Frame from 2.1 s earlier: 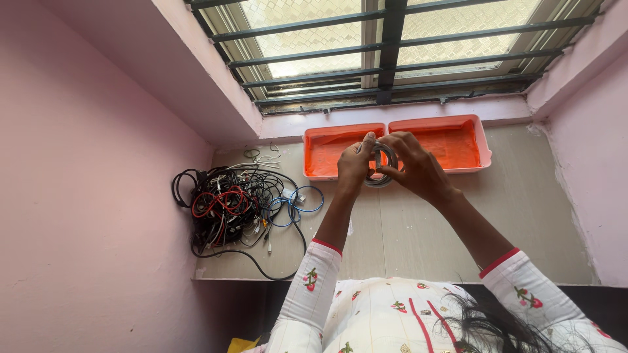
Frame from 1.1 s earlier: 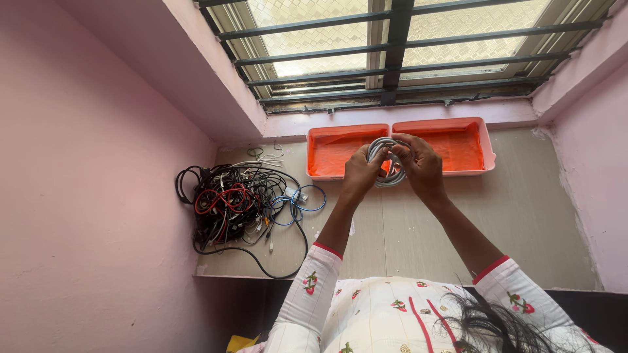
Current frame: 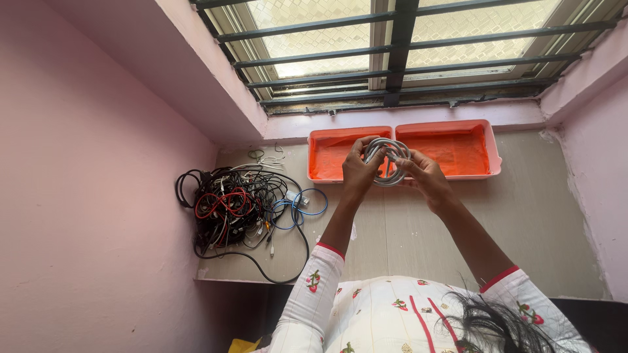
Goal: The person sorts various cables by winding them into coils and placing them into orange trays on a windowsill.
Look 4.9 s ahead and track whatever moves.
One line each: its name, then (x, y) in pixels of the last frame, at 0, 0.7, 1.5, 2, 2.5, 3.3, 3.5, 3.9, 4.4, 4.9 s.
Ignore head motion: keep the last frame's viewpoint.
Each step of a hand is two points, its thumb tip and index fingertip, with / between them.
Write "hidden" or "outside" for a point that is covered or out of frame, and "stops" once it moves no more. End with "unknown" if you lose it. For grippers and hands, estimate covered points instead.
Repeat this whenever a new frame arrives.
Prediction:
grey cable: (387, 162) (400, 136) (414, 146) (409, 148) (411, 148) (407, 143) (405, 144) (405, 144) (407, 144) (402, 141)
left hand: (385, 149)/(377, 140) (365, 135)/(364, 133) (349, 157)/(353, 158) (347, 156)/(352, 158) (348, 156)/(352, 157) (404, 147)/(403, 130) (402, 144)/(398, 130) (399, 144)/(395, 132) (388, 151)/(394, 147) (384, 163)/(390, 157)
right hand: (398, 160)/(394, 153) (411, 137)/(405, 132) (415, 146)/(420, 145) (413, 144)/(431, 141) (441, 139)/(446, 147) (412, 152)/(422, 132) (411, 154)/(419, 132) (411, 155)/(418, 135) (411, 154)/(425, 130) (397, 156)/(400, 133)

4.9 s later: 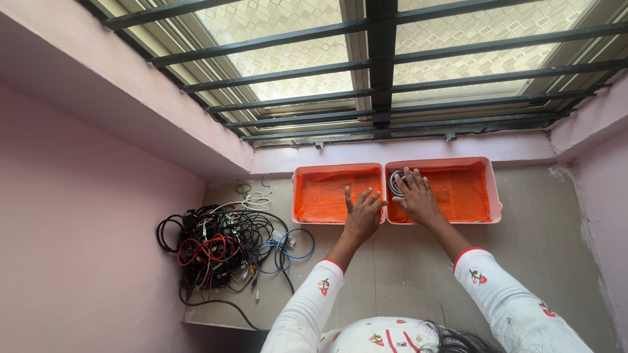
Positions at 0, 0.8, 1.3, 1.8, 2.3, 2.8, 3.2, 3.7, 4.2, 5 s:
blue cable: (284, 248) (284, 248) (284, 248) (284, 248) (293, 249) (306, 270) (353, 222) (358, 218) (359, 258) (414, 301)
left hand: (378, 210)/(385, 203) (374, 207)/(380, 198) (370, 222)/(373, 212) (335, 264)/(333, 251) (279, 252)/(283, 255) (288, 249)/(291, 259) (268, 256)/(266, 263) (285, 241)/(292, 254) (326, 258)/(328, 278) (365, 252)/(364, 260)
right hand: (394, 199)/(397, 175) (391, 208)/(389, 182) (429, 191)/(442, 167) (429, 268)/(431, 245) (386, 276)/(385, 256) (303, 250)/(301, 246) (425, 212)/(418, 215) (450, 232)/(452, 225) (377, 235)/(369, 229) (379, 272)/(380, 262)

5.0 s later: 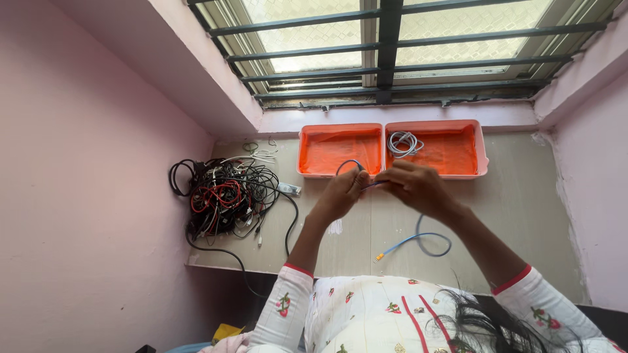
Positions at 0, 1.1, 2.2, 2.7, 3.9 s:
blue cable: (407, 218) (369, 153) (319, 148) (360, 176) (367, 193)
left hand: (366, 173)/(364, 186) (360, 150)/(356, 175) (292, 125)/(311, 139) (354, 159)/(359, 184) (361, 188)/(357, 188)
right hand: (379, 186)/(380, 179) (372, 146)/(371, 142) (362, 177)/(356, 169) (369, 160)/(364, 154) (375, 186)/(381, 182)

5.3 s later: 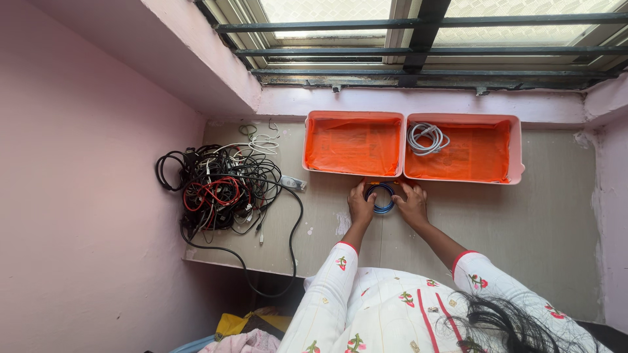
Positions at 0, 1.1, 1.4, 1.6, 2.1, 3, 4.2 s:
red cable: (211, 192) (211, 192) (211, 192) (211, 192) (224, 190) (208, 157) (402, 218)
left hand: (375, 194)/(364, 178) (336, 211)/(331, 202) (278, 225)/(273, 218) (250, 225)/(246, 218) (216, 200)/(204, 194) (188, 159)/(211, 160) (383, 194)/(377, 217)
right hand: (391, 197)/(400, 180) (415, 202)/(422, 191) (401, 209)/(406, 195) (393, 209)/(397, 194) (381, 210)/(383, 194) (313, 166)/(317, 146) (464, 191)/(466, 179)

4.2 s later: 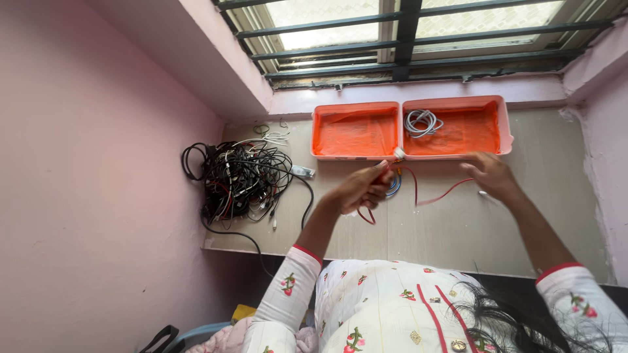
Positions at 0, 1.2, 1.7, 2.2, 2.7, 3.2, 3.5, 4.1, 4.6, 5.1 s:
red cable: (402, 180) (397, 211) (410, 187) (376, 195) (387, 181) (410, 196) (390, 181) (404, 191) (370, 178) (387, 196)
left hand: (384, 160)/(379, 181) (383, 145)/(382, 162) (393, 177)/(394, 211) (357, 138)/(370, 153) (372, 158)/(405, 167) (407, 189)/(398, 217) (375, 154)/(404, 168) (403, 192)/(400, 218) (345, 149)/(352, 159) (379, 167)/(362, 187)
right hand: (462, 166)/(464, 156) (380, 199)/(372, 196) (412, 173)/(412, 179) (392, 214)/(383, 210) (407, 192)/(405, 185) (420, 192)/(425, 189) (402, 194)/(402, 181) (418, 184)/(423, 182) (392, 201)/(384, 185) (399, 179)/(387, 180)

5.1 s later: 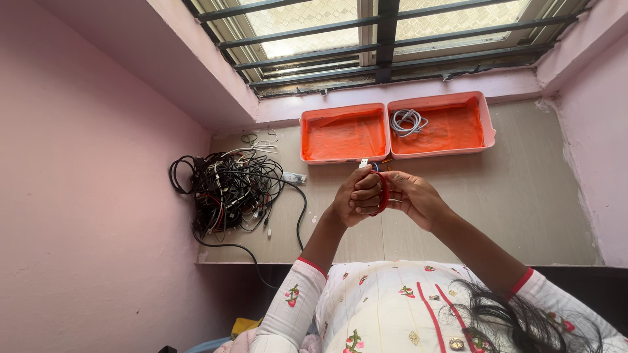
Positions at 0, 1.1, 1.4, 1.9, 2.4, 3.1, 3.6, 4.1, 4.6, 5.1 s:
blue cable: (377, 169) (377, 169) (377, 169) (368, 177) (381, 176) (375, 162) (383, 164) (383, 160) (384, 178) (377, 186)
red cable: (380, 193) (362, 180) (361, 189) (335, 187) (328, 182) (365, 193) (377, 181) (375, 173) (379, 185) (376, 189)
left hand: (369, 165)/(354, 186) (352, 154)/(356, 176) (354, 165)/(364, 186) (322, 170)/(334, 180) (311, 168)/(326, 178) (349, 179)/(360, 187) (357, 166)/(368, 178) (350, 158)/(359, 165) (370, 172)/(364, 165) (370, 171)/(369, 168)
right hand: (391, 176)/(378, 178) (370, 174)/(365, 161) (368, 180)/(360, 166) (380, 201)/(377, 183) (388, 198)/(390, 194) (380, 193)/(380, 186) (382, 197)/(375, 191) (408, 171)/(385, 178) (390, 178)/(385, 171) (381, 181)/(397, 148)

